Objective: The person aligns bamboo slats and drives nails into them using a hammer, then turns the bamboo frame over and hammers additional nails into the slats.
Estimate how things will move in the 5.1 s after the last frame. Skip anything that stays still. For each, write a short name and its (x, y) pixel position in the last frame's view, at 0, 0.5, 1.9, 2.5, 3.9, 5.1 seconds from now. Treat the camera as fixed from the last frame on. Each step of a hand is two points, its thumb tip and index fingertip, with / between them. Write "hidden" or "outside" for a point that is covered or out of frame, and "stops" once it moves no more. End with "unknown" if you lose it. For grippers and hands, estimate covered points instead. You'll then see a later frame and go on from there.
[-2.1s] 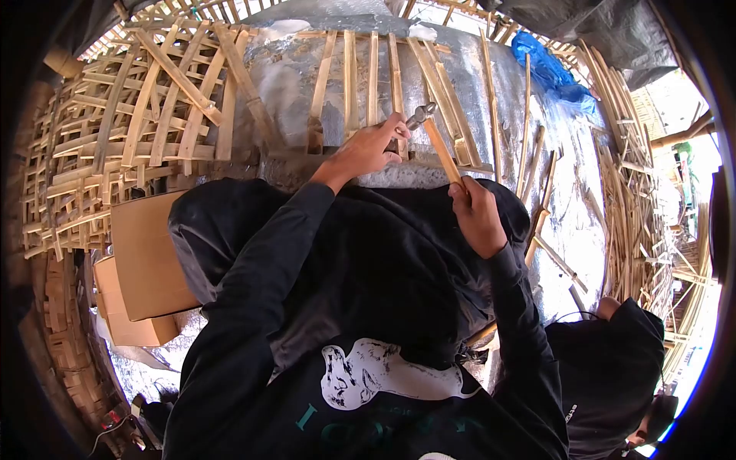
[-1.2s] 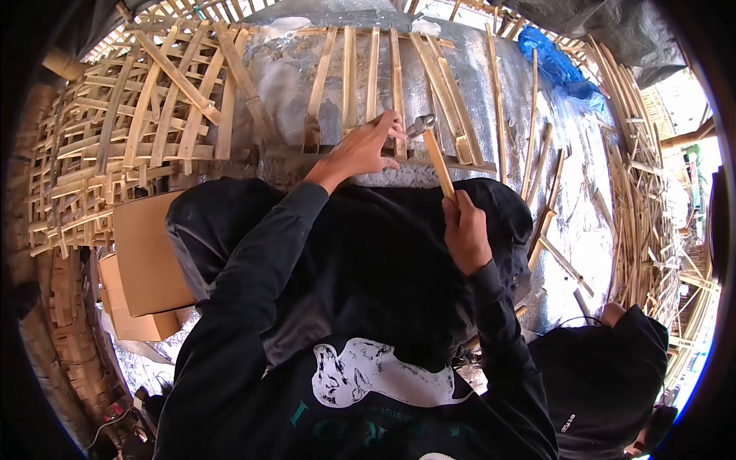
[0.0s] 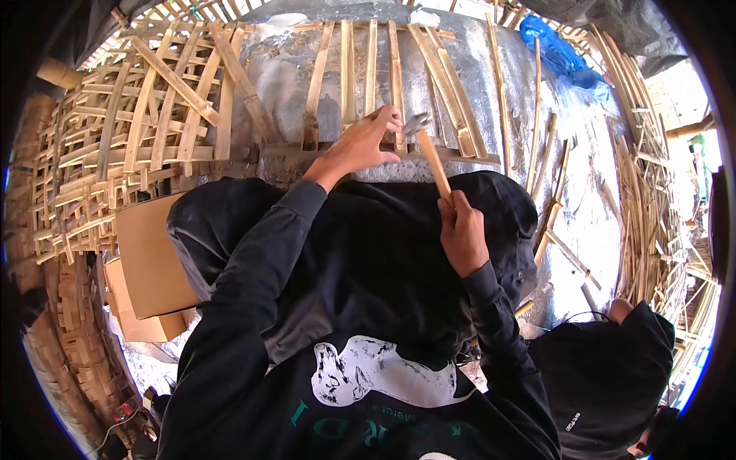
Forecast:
wooden-handled hammer: (434, 161) (440, 151) (443, 175) (440, 171) (442, 168) (436, 160)
left hand: (400, 160)/(397, 118) (400, 158)/(397, 119) (385, 147)/(402, 124) (393, 135)/(404, 126) stops
right hand: (444, 197)/(452, 206) (447, 194)/(457, 205) (446, 202)/(442, 221) (444, 203)/(436, 223) (442, 197)/(433, 215) (438, 200)/(449, 206)

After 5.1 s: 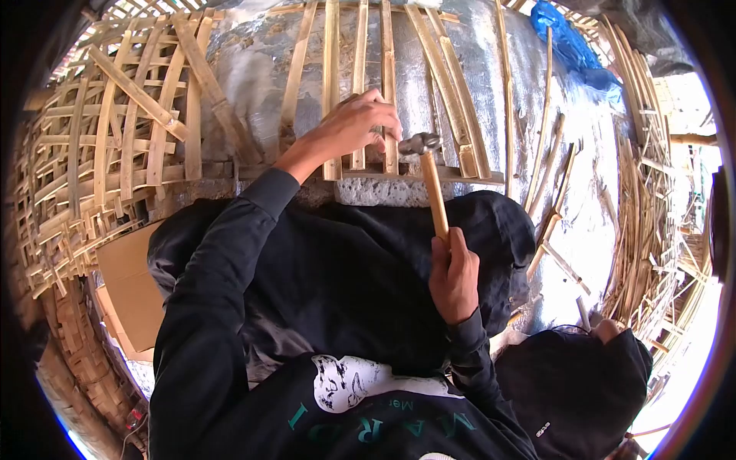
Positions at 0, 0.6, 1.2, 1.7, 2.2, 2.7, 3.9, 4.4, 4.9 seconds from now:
wooden-handled hammer: (434, 191) (428, 189) (430, 191) (431, 193) (438, 196) (428, 201) (444, 197) (430, 195) (420, 199)
right hand: (433, 239)/(444, 246) (437, 239)/(448, 242) (431, 241)/(441, 244) (433, 237)/(444, 247) (439, 238)/(446, 250) (437, 240)/(444, 254) (428, 243)/(431, 258) (434, 240)/(447, 244) (431, 240)/(444, 243)

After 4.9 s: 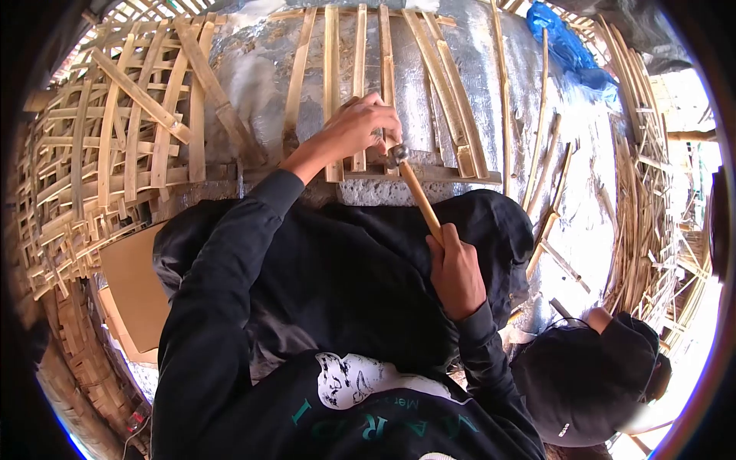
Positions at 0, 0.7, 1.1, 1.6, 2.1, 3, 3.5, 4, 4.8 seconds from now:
wooden-handled hammer: (420, 198) (420, 197) (420, 200) (424, 199) (434, 194) (440, 197) (440, 197) (445, 196) (450, 197)
right hand: (431, 238)/(444, 241) (419, 244)/(432, 245) (425, 243)/(436, 247) (427, 240)/(440, 246) (425, 240)/(437, 242) (427, 237)/(432, 252) (427, 233)/(427, 251) (437, 230)/(434, 246) (439, 230)/(436, 247)

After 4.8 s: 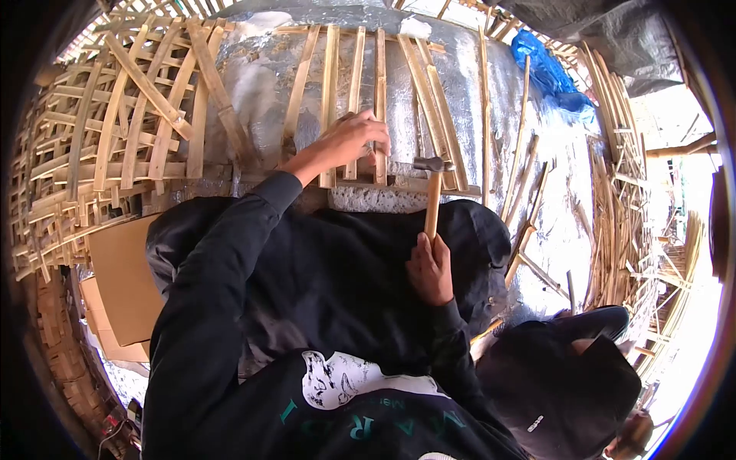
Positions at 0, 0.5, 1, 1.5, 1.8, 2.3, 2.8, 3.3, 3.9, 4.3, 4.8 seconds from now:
wooden-handled hammer: (434, 204) (427, 204) (427, 206) (424, 196) (407, 201) (407, 205) (414, 205) (430, 200) (416, 203) (410, 209) (427, 202)
right hand: (423, 233)/(420, 250) (420, 239)/(422, 253) (426, 245)/(437, 252) (423, 235)/(436, 237) (410, 242)/(423, 241) (411, 242)/(424, 245) (412, 243)/(425, 247) (419, 239)/(432, 244) (402, 246)/(414, 247) (407, 246)/(418, 240) (415, 242)/(428, 243)

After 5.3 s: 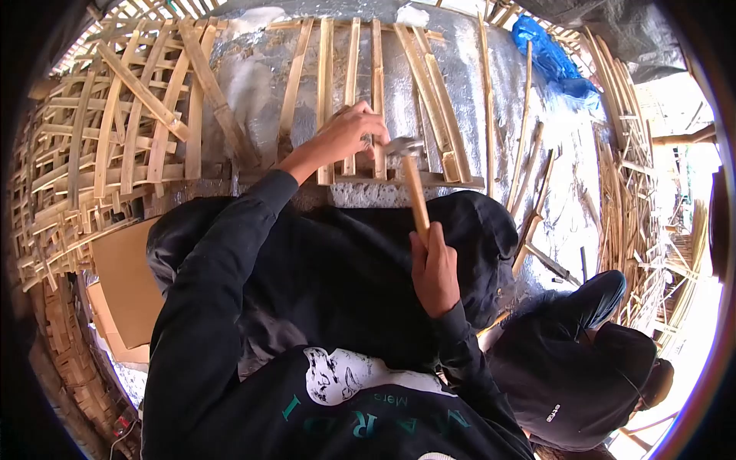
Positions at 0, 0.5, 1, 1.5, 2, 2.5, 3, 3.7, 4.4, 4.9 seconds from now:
wooden-handled hammer: (417, 194) (420, 197) (409, 203) (417, 201) (433, 196) (403, 203) (409, 205) (409, 196) (409, 204) (424, 192)

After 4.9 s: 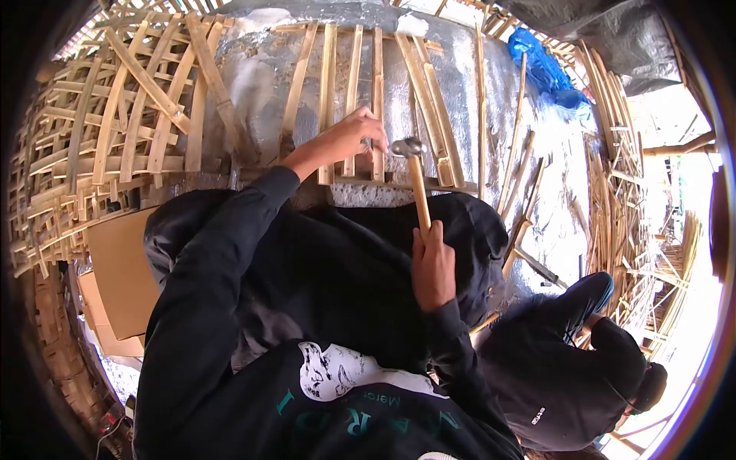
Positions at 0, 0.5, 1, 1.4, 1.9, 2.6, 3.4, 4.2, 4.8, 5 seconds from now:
wooden-handled hammer: (420, 191) (407, 196) (408, 193) (400, 204) (412, 196) (449, 196) (452, 172) (414, 202) (448, 187) (459, 186)
left hand: (371, 158)/(384, 149) (372, 157)/(385, 149) (372, 156)/(385, 148) (370, 157)/(384, 152) (357, 134)/(383, 135) (352, 132)/(374, 138) (351, 133)/(372, 141) (361, 132)/(374, 138) (382, 186)/(387, 168) (379, 184)/(388, 166)
right hand: (412, 234)/(425, 236) (416, 234)/(428, 237) (412, 238)/(428, 242) (408, 243)/(420, 243) (416, 234)/(431, 239) (423, 228)/(436, 232) (432, 225)/(445, 232) (410, 238)/(425, 244) (435, 203)/(434, 218) (442, 204)/(439, 217)

